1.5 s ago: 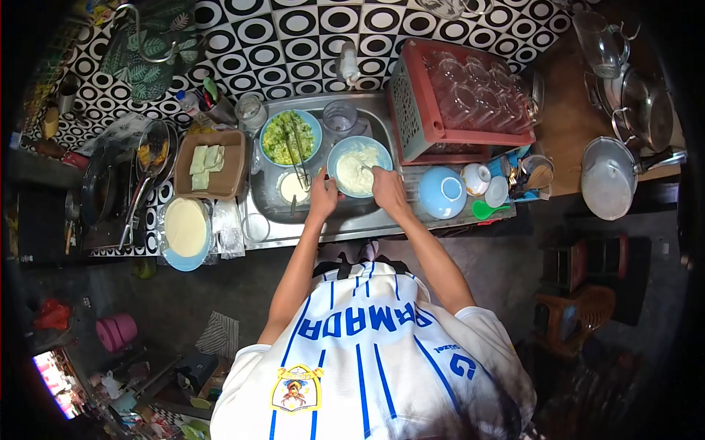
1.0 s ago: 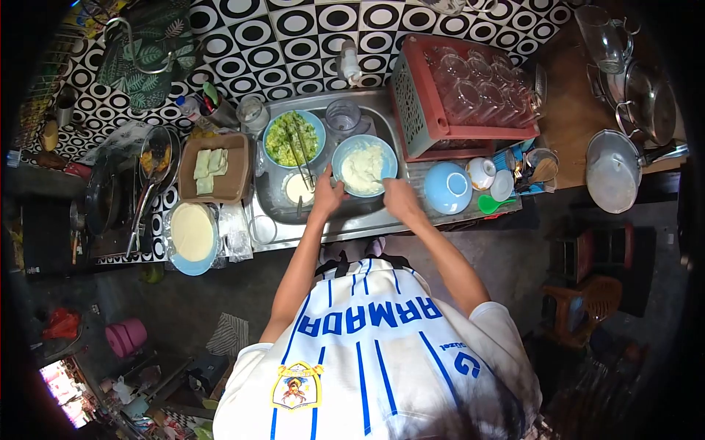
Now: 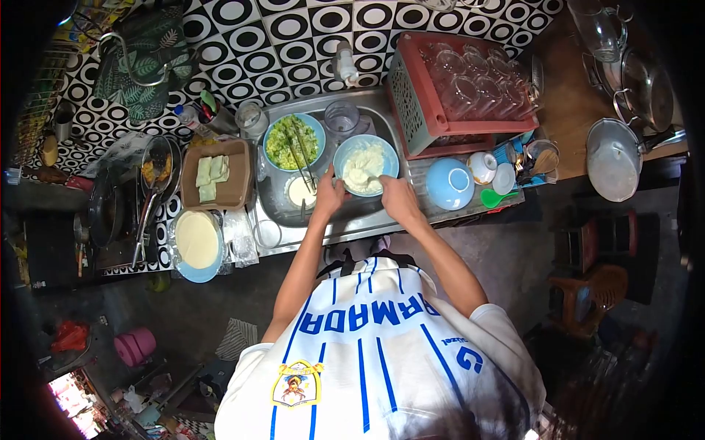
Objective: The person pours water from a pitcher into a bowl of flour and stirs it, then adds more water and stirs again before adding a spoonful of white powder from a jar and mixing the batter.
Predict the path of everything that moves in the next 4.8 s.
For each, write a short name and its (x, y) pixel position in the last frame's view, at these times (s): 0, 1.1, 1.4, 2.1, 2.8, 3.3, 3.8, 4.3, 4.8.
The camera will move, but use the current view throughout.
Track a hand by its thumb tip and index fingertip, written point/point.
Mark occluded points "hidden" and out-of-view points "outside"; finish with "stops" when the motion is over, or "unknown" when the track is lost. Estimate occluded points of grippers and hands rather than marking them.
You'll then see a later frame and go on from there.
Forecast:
metal spoon: (374, 177) (378, 173) (375, 180) (379, 174) (385, 166) (382, 177) (371, 179) (376, 165) (386, 167)
right hand: (389, 187)/(385, 186) (392, 176)/(389, 176) (387, 178)/(383, 177) (389, 176)/(387, 177) (391, 172)/(389, 173) (391, 179)/(387, 180) (382, 180)/(379, 181) (394, 170)/(389, 169) (394, 177)/(390, 178)

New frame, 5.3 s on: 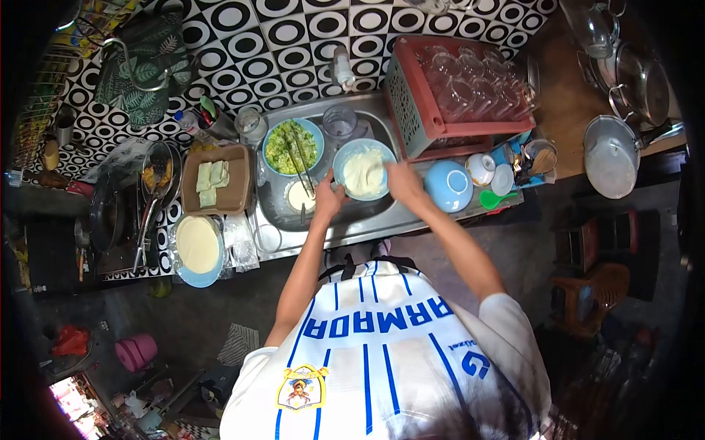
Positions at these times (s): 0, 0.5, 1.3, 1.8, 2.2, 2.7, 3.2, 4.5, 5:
metal spoon: (380, 166) (375, 162) (377, 163) (379, 175) (369, 158) (371, 182) (373, 172) (371, 188) (372, 182)
right hand: (392, 173)/(386, 169) (388, 170)/(382, 165) (396, 174)/(389, 166) (392, 186)/(388, 184) (386, 166)/(382, 165) (386, 181)/(380, 178) (388, 175)/(382, 173) (386, 181)/(382, 180) (384, 183)/(380, 183)

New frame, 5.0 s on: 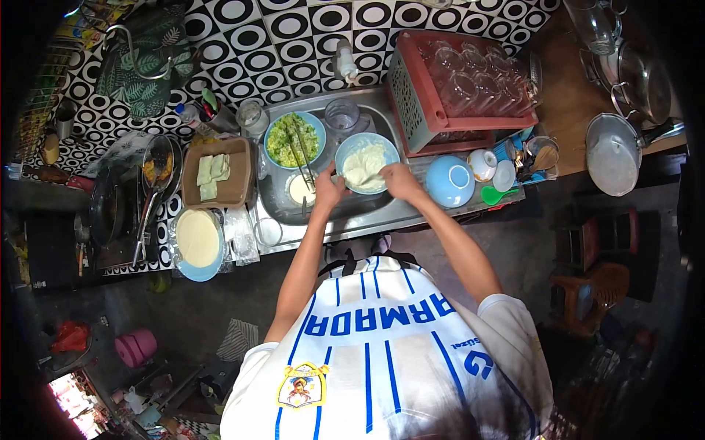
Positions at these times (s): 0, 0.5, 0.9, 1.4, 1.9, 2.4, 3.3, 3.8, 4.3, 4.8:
metal spoon: (373, 176) (380, 168) (378, 182) (375, 180) (374, 176) (384, 164) stops
small clear pitcher: (342, 115) (342, 115) (342, 115) (342, 115) (342, 115) (341, 115) (362, 119) stops
right hand: (386, 177)/(382, 177) (391, 170)/(388, 172) (391, 177)/(387, 177) (384, 178)/(383, 177) (386, 174)/(382, 173) (351, 121)/(369, 123) (378, 134)/(384, 126) stops

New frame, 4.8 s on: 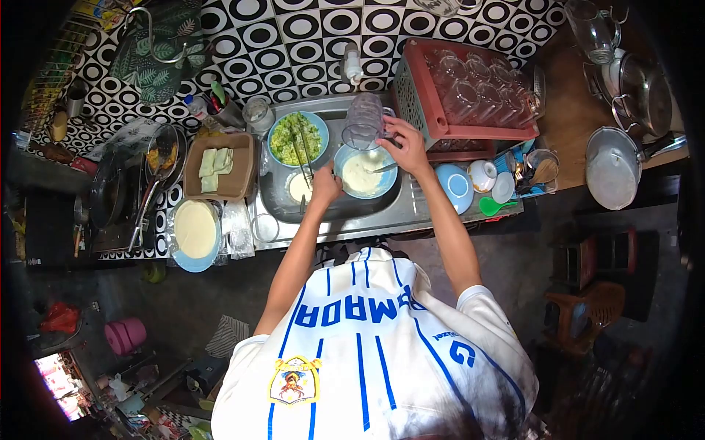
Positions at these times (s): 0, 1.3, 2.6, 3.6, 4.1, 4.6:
metal spoon: (386, 168) (386, 168) (380, 170) (380, 174) (371, 189) (372, 186)
small clear pitcher: (363, 121) (343, 115) stops
right hand: (379, 142)/(386, 131) (367, 122)/(377, 124) (390, 179)/(391, 181) (388, 181)/(387, 185) stops

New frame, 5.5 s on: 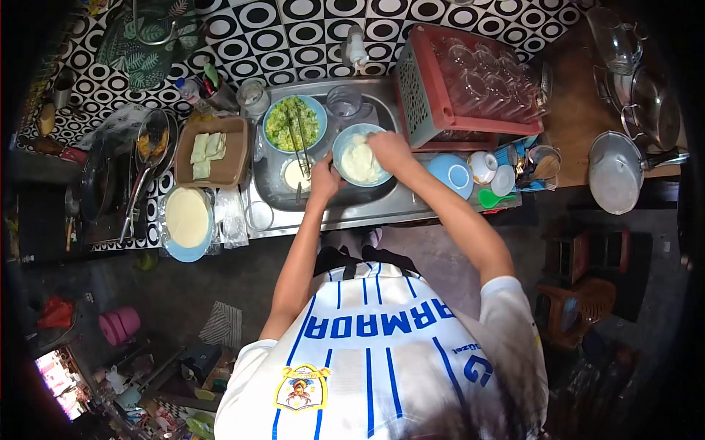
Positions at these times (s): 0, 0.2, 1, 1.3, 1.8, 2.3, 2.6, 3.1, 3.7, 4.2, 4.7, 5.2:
metal spoon: (362, 140) (358, 174) (365, 132) (376, 170) (382, 161) (387, 152) (381, 168) (381, 159) (370, 157) (379, 143) (377, 163) (366, 156)
right hand: (376, 149)/(375, 148) (366, 185)/(365, 180) (384, 143)/(381, 136) (398, 174)/(393, 173) (343, 170)/(342, 167) (396, 153)/(397, 156) (393, 173)/(392, 173) (392, 169)/(391, 171) (387, 162)/(386, 164) (393, 151)/(391, 152) (392, 175)/(389, 173) (383, 159)/(381, 160)

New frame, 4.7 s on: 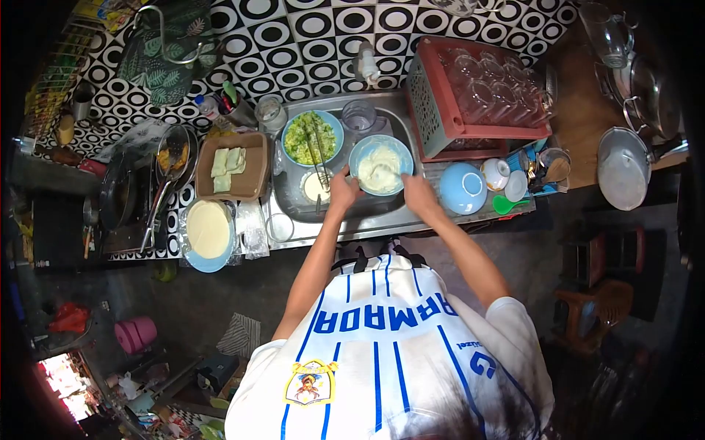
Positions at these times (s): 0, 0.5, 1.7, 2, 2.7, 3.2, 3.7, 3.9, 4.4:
metal spoon: (393, 174) (382, 167) (399, 163) (396, 164) (402, 158) (385, 147) (389, 185) (393, 157) (397, 148)
right hand: (407, 185)/(405, 184) (398, 169)/(396, 171) (405, 162)/(405, 166) (401, 168)/(404, 172) (414, 160)/(414, 161) (403, 155)/(396, 152) (407, 186)/(404, 186) (406, 159)/(402, 158) (415, 161)/(410, 158)

